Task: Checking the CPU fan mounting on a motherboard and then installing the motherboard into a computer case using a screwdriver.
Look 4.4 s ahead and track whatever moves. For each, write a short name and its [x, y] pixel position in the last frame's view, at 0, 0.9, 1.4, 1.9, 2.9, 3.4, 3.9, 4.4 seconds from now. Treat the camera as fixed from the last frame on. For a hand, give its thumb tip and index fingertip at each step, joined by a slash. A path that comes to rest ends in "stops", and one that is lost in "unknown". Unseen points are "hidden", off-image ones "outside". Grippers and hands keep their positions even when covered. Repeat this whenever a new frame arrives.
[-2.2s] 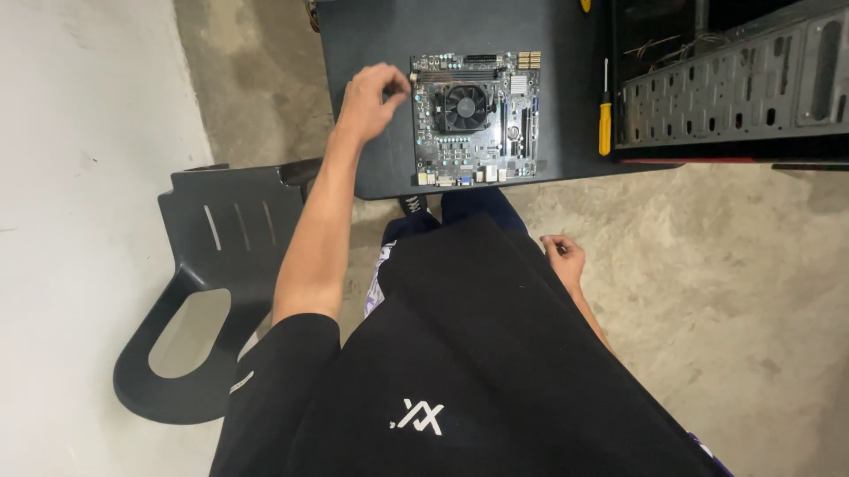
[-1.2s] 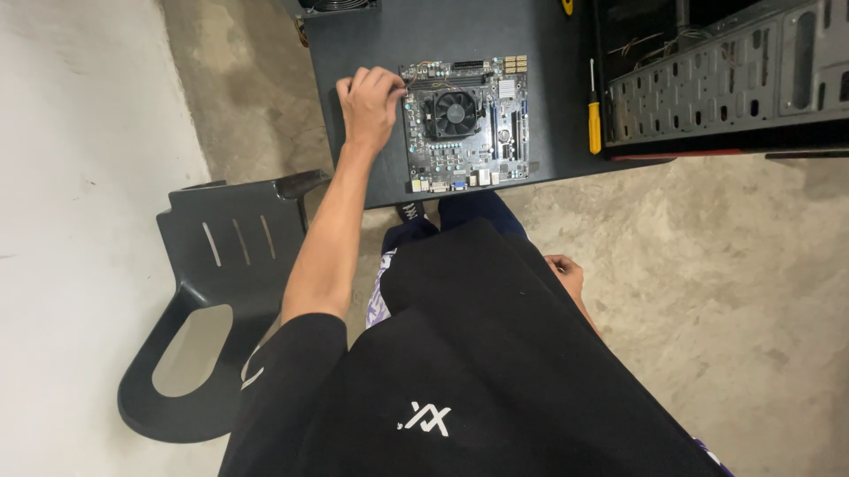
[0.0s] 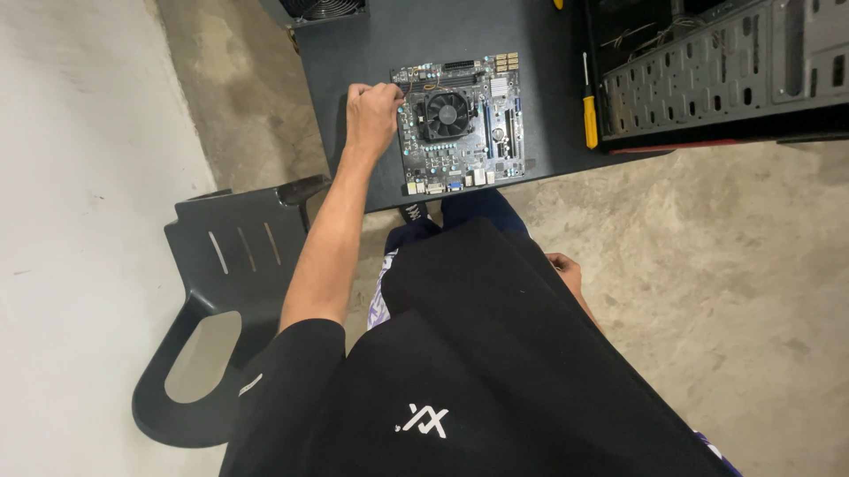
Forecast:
motherboard with CPU fan: [459, 123] [455, 128] [452, 140] stops
silver coin cell battery: hidden hidden outside outside outside [496, 141] hidden hidden
left hand: [401, 99]/[399, 101] [398, 107]/[394, 109] [402, 122]/[385, 89] [404, 127]/[384, 95] [408, 125]/[389, 89] [412, 128]/[390, 91] [409, 125]/[391, 92] [408, 123]/[391, 91]
right hand: [540, 257]/[538, 262] [534, 187]/[530, 185] outside outside outside [495, 146]/[504, 138] [490, 147]/[494, 142] [490, 147]/[493, 151]

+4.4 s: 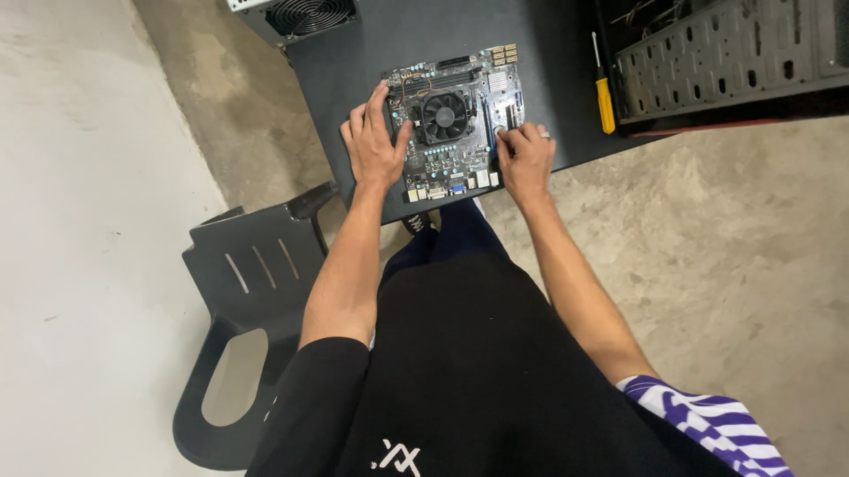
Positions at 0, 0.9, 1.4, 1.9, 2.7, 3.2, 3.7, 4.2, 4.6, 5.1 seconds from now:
green RAM stick: hidden hidden hidden hidden outside [428, 88] [423, 94] [425, 97] [437, 93] [435, 97]
left hand: [408, 120]/[387, 88] [400, 119]/[382, 84] [403, 130]/[379, 95] [400, 131]/[383, 98] [402, 134]/[379, 91] [388, 97]/[389, 97] [386, 108]/[393, 113] stops
right hand: [498, 135]/[502, 139] [495, 106]/[495, 104] outside outside outside [454, 84]/[454, 80] [450, 86]/[445, 83] [450, 91]/[446, 88] [481, 79]/[471, 73] [473, 81]/[465, 80]

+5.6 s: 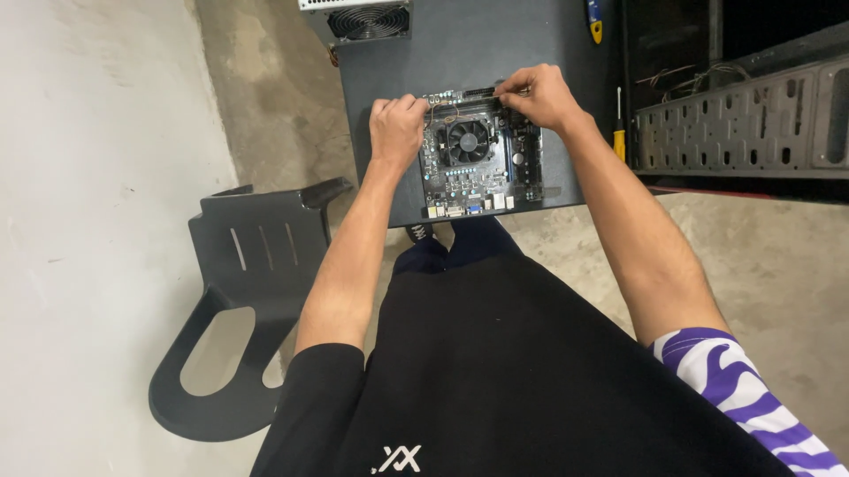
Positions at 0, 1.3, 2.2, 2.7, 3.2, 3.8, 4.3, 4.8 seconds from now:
green RAM stick: [463, 105] [462, 104] [458, 106] [458, 109] [458, 107] [457, 112] [464, 105] [474, 141]
left hand: [414, 111]/[424, 112] [405, 117]/[421, 114] [421, 104]/[416, 113] [430, 108]/[416, 120] [431, 106]/[416, 118] [440, 107]/[419, 121] [441, 107]/[420, 111] [453, 153]/[422, 144]
right hand: [500, 96]/[496, 91] [494, 92]/[493, 90] [487, 98]/[502, 98] [475, 99]/[508, 104] [464, 108]/[508, 96] [461, 107]/[510, 92] [476, 103]/[510, 103] [492, 143]/[525, 126]

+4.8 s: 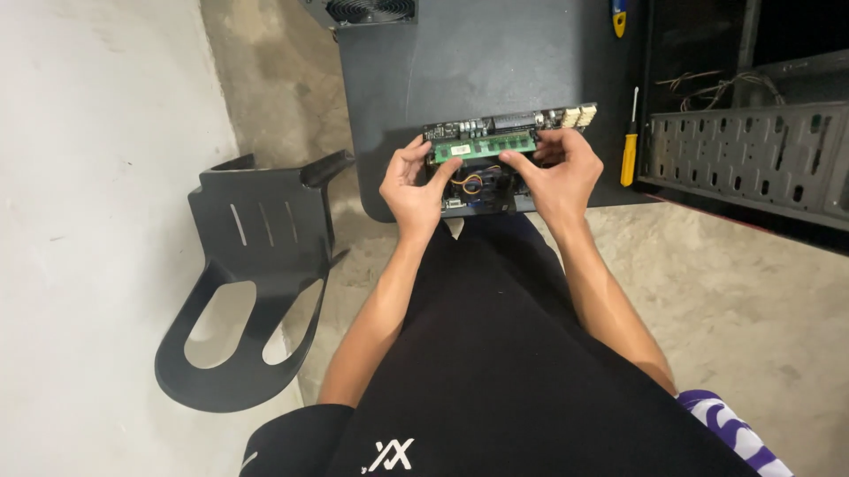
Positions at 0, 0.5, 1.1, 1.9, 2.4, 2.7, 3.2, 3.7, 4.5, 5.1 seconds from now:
motherboard with CPU fan: [501, 162] [503, 166] [482, 137] [481, 142] [477, 141] [477, 145] [479, 143] [477, 143] [518, 11] [519, 9]
silver coin cell battery: hidden hidden hidden hidden hidden hidden hidden [518, 149] [561, 25] [560, 22]
green RAM stick: [483, 147] [485, 154] [463, 91] [458, 97] [456, 96] [454, 102] [456, 106] [456, 103] outside outside
yellow-handled screwdriver: [630, 147] [630, 147] [630, 147] [630, 147] [630, 147] [630, 147] [630, 147] [630, 147] [630, 147] [625, 124]
left hand: [460, 159]/[428, 147] [462, 167]/[430, 153] [435, 96]/[418, 102] [432, 97]/[409, 113] [431, 103]/[401, 110] [428, 106]/[399, 116] [415, 106]/[407, 113] [423, 143]/[410, 143] [465, 26]/[442, 9] [403, 205]/[405, 193]
right hand: [502, 150]/[538, 134] [504, 158]/[541, 141] [475, 89]/[509, 89] [472, 94]/[516, 76] [470, 95]/[506, 72] [470, 96]/[510, 72] [528, 130]/[549, 111] [535, 196]/[547, 164] [569, 85]/[585, 59] [593, 155]/[608, 133]

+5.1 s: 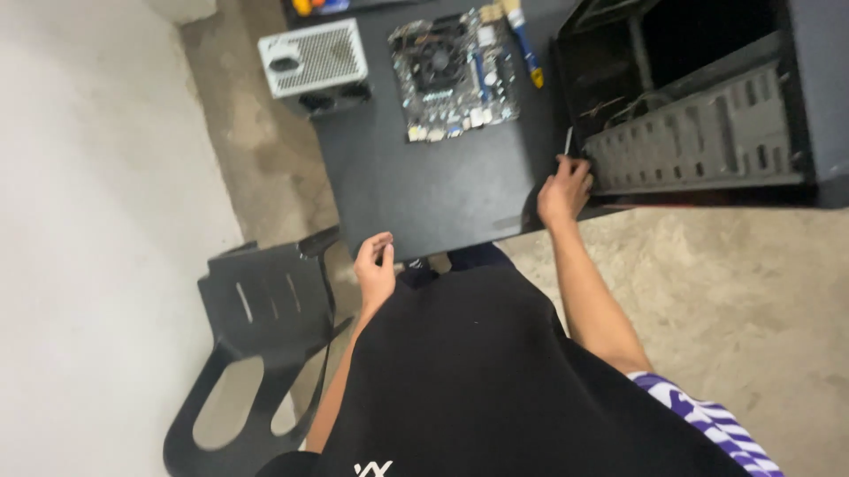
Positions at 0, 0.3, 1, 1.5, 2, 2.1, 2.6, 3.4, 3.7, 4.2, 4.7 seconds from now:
yellow-handled screwdriver: [566, 148] [461, 196] [388, 89] [387, 69] stops
open black computer case: [710, 95] [710, 95] [710, 95] [710, 95] [710, 95] [710, 95] [710, 95] [844, 162] [793, 179] [704, 184] [647, 191]
left hand: [389, 246]/[389, 235] [378, 280]/[378, 271] [361, 345]/[362, 341] [373, 306]/[379, 307] [569, 188]/[575, 182] [625, 132]/[634, 116] outside/[813, 42] outside [799, 310]/outside [693, 308]/[735, 302] [568, 286]/[580, 293]
right hand: [550, 180]/[557, 160] [459, 197]/[459, 180] [389, 101]/[385, 91] [624, 259]/[617, 252] outside outside outside [721, 327]/[734, 282] [634, 327]/[655, 299] [603, 309]/[612, 297] [717, 279]/[672, 260]

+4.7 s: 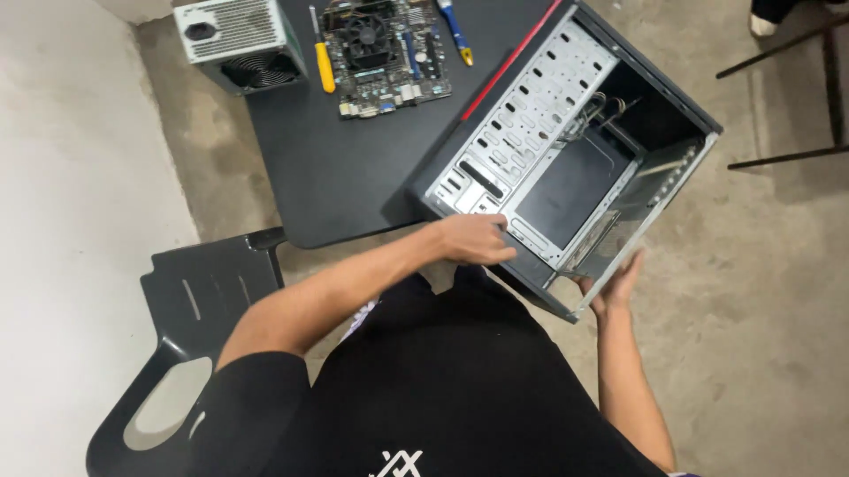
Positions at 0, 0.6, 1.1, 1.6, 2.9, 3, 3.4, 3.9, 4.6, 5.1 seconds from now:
motherboard with CPU fan: [386, 53] [386, 53] [386, 53] [386, 53] [386, 53] [386, 53] [386, 53] [378, 24] [380, 24] [375, 2]
silver coin cell battery: [421, 57] [421, 57] [421, 57] [421, 57] [421, 57] [421, 57] [421, 57] [421, 57] [417, 28] hidden
green RAM stick: [359, 9] [359, 9] [359, 9] [359, 9] [359, 9] [359, 9] [359, 9] [359, 9] outside outside
open black computer case: [570, 159] [533, 149] [490, 119] stops
left hand: [494, 250]/[503, 255] [441, 197]/[433, 203] [384, 190]/[397, 177] [499, 167]/[501, 149] [545, 163]/[541, 149] [541, 169]/[545, 153] [328, 77]/[328, 70] [335, 54]/[319, 64] [336, 49]/[332, 59] [327, 25]/[325, 23]
right hand: [638, 239]/[602, 228] [548, 253]/[522, 235] [515, 196]/[522, 203] [516, 128]/[529, 105] [502, 85]/[507, 57] [504, 87]/[510, 58] [503, 116]/[518, 81] outside [415, 1]/outside outside

